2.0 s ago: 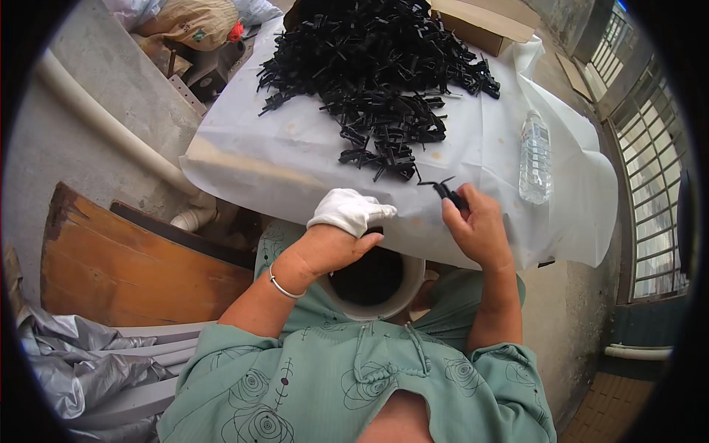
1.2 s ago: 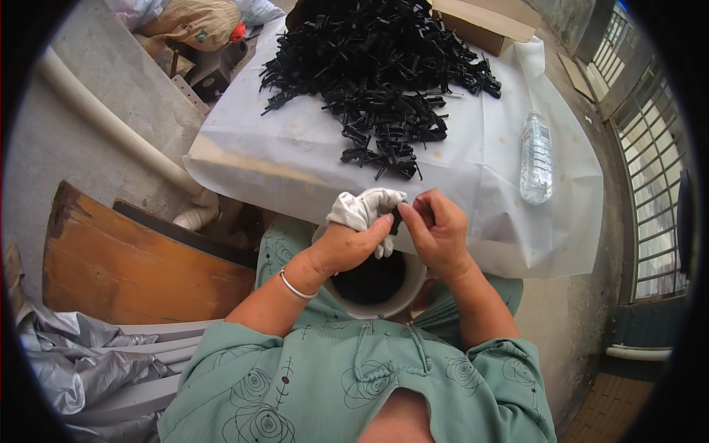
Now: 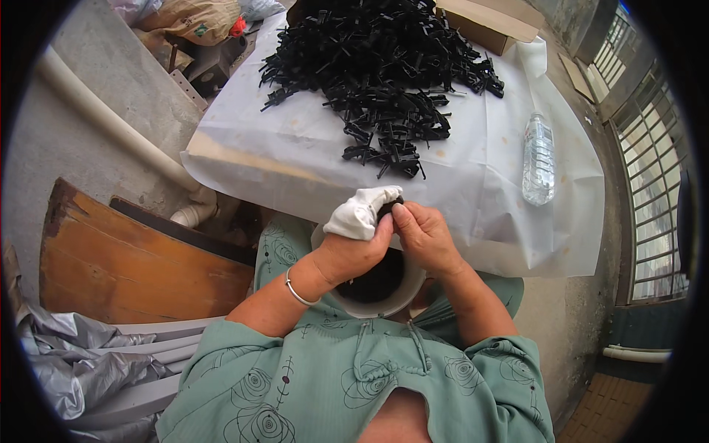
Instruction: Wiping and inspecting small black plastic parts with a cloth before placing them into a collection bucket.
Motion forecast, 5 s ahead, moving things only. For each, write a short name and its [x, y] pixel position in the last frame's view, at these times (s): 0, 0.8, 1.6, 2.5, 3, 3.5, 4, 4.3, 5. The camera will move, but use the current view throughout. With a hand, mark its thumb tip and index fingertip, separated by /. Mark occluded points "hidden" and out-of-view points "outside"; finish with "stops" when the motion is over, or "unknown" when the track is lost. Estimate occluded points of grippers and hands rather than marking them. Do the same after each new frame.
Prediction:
small black plastic clip: [405, 167] [405, 167] [411, 171] [393, 204] [374, 188] [383, 202] [387, 212] hidden hidden
small black plastic clip: hidden hidden hidden [411, 173] [411, 173] [411, 173] [411, 173] [409, 184] [399, 206]
left hand: [390, 215]/[394, 192] [385, 216]/[394, 202] [390, 206]/[387, 186] [393, 210]/[397, 191] [382, 197]/[382, 176] [386, 217]/[397, 198] [385, 223]/[389, 204] [380, 210]/[389, 191] [395, 215]/[401, 196]
right hand: [394, 209]/[390, 224] [395, 210]/[399, 220] [431, 188]/[436, 198] [397, 207]/[400, 219] [401, 216]/[402, 214] [401, 209]/[406, 211] [396, 206]/[403, 215] [421, 187]/[430, 178] [399, 206]/[413, 205]

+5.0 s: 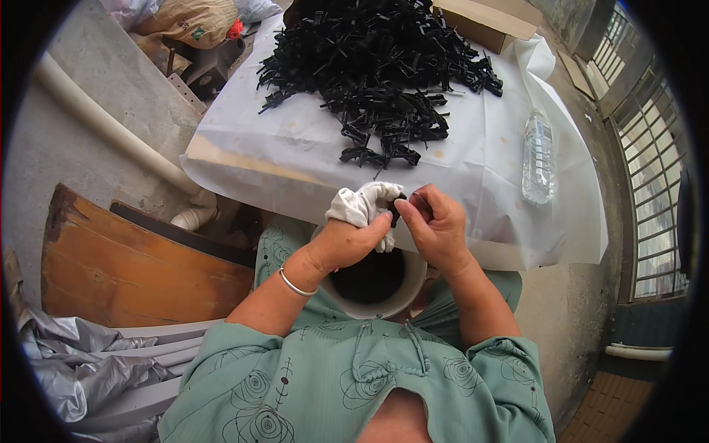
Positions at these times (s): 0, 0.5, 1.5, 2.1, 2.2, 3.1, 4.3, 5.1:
small black plastic clip: [397, 208] [390, 204] [378, 203] hidden hidden hidden hidden hidden
small black plastic clip: [407, 155] [407, 155] [407, 155] [407, 155] [406, 154] [378, 197] [357, 186] [374, 199]
left hand: [392, 217]/[399, 198] [388, 211]/[392, 190] [382, 212]/[389, 197] [375, 214]/[383, 199] [373, 211]/[381, 198] [380, 207]/[387, 185] [369, 197]/[370, 175] [379, 214]/[382, 197]
right hand: [396, 208]/[411, 206] [391, 205]/[390, 221] [389, 211]/[395, 219] [416, 163]/[424, 153] [417, 164]/[425, 153] [383, 227]/[393, 212] [386, 216]/[388, 215] [379, 208]/[384, 221]

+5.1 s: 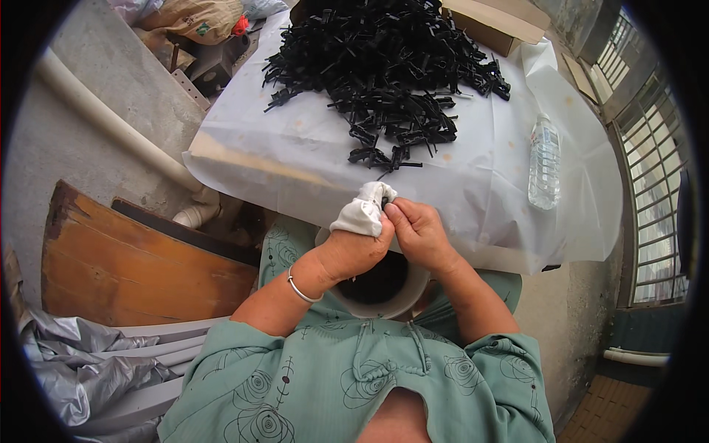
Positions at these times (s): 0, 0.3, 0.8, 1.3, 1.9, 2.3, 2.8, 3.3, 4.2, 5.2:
small black plastic clip: [397, 156] [397, 156] [391, 191] [390, 198] [366, 186] [383, 203] [381, 208] hidden hidden hidden
small black plastic clip: [360, 155] [360, 155] [360, 155] [360, 155] [360, 155] [360, 155] [360, 155] [365, 158] [394, 201] [391, 204]
left hand: [387, 217]/[390, 200] [383, 223]/[387, 198] [390, 193]/[393, 175] [391, 206]/[393, 186] [372, 195]/[369, 170] [385, 214]/[397, 196] [384, 223]/[385, 203] [362, 164]/[364, 143] [393, 214]/[401, 196] [392, 211]/[399, 192]
right hand: [387, 211]/[391, 224] [413, 177]/[418, 179] [400, 208]/[406, 205] [397, 197]/[396, 214] [391, 210]/[393, 207] [391, 208]/[399, 211] [384, 209]/[387, 224] [407, 187]/[406, 201] [398, 199]/[408, 209] [395, 211]/[402, 212]

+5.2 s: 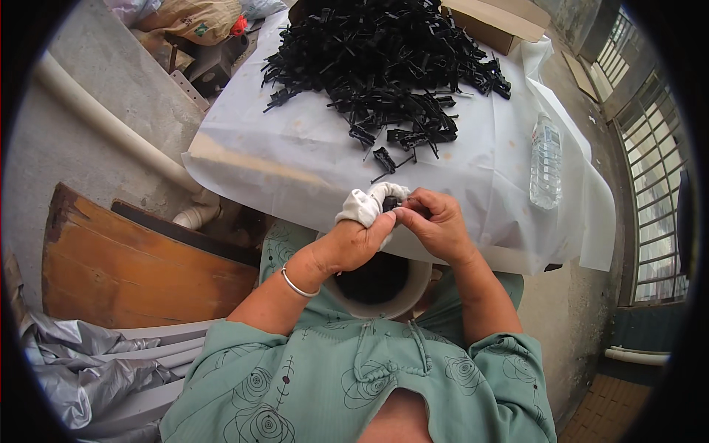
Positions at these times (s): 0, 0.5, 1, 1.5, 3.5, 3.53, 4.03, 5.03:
small black plastic clip: [384, 159] [384, 159] [384, 159] hidden [388, 189] [383, 188] [394, 199] hidden
small black plastic clip: [400, 137] [400, 137] [400, 137] [400, 137] [400, 137] [400, 137] [400, 137] [409, 155]
left hand: [392, 211]/[399, 191] [387, 218]/[395, 200] [385, 223]/[386, 205] [396, 161]/[386, 154] [395, 201]/[395, 180] [391, 196]/[391, 176] [391, 209]/[405, 191] [382, 208]/[386, 187]
right hand: [396, 211]/[402, 211] [398, 205]/[398, 219] [392, 212]/[397, 227] [416, 182]/[423, 185] [402, 203]/[400, 212] [402, 206]/[401, 212] [397, 207]/[404, 207] [431, 159]/[438, 156]

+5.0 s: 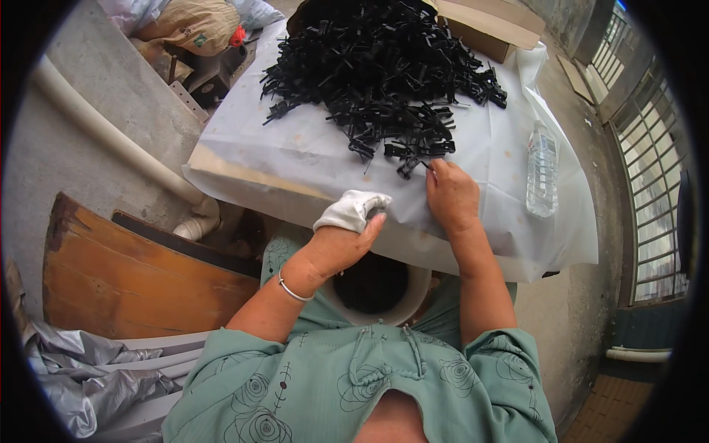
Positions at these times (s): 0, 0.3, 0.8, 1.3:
small black plastic clip: [408, 167] [404, 207] [403, 236] [397, 202]
left hand: [381, 220]/[385, 199] [388, 212]/[407, 194] [393, 240]/[399, 232] [394, 203]/[397, 193]
right hand: [429, 171]/[436, 167] [432, 191]/[438, 189] [402, 232]/[402, 234] [397, 223]/[403, 213]

